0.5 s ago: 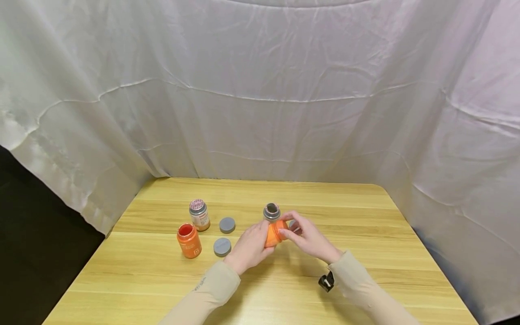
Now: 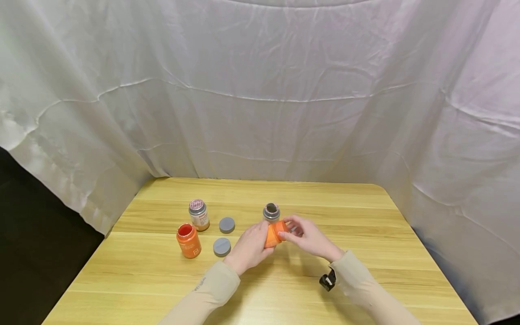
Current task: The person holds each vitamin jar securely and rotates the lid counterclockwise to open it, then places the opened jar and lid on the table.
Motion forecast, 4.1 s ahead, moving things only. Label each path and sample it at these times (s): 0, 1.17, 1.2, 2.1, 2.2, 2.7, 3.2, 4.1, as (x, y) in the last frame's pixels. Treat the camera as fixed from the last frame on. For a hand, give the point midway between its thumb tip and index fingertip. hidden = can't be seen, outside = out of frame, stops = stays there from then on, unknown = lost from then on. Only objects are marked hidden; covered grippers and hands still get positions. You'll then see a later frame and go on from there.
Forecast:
orange jar lid: (282, 229) (284, 230) (284, 230) (290, 229) (291, 229) (296, 229) (298, 237) (300, 248)
right hand: (281, 229) (283, 231) (283, 231) (291, 230) (292, 230) (295, 230) (297, 237) (299, 249)

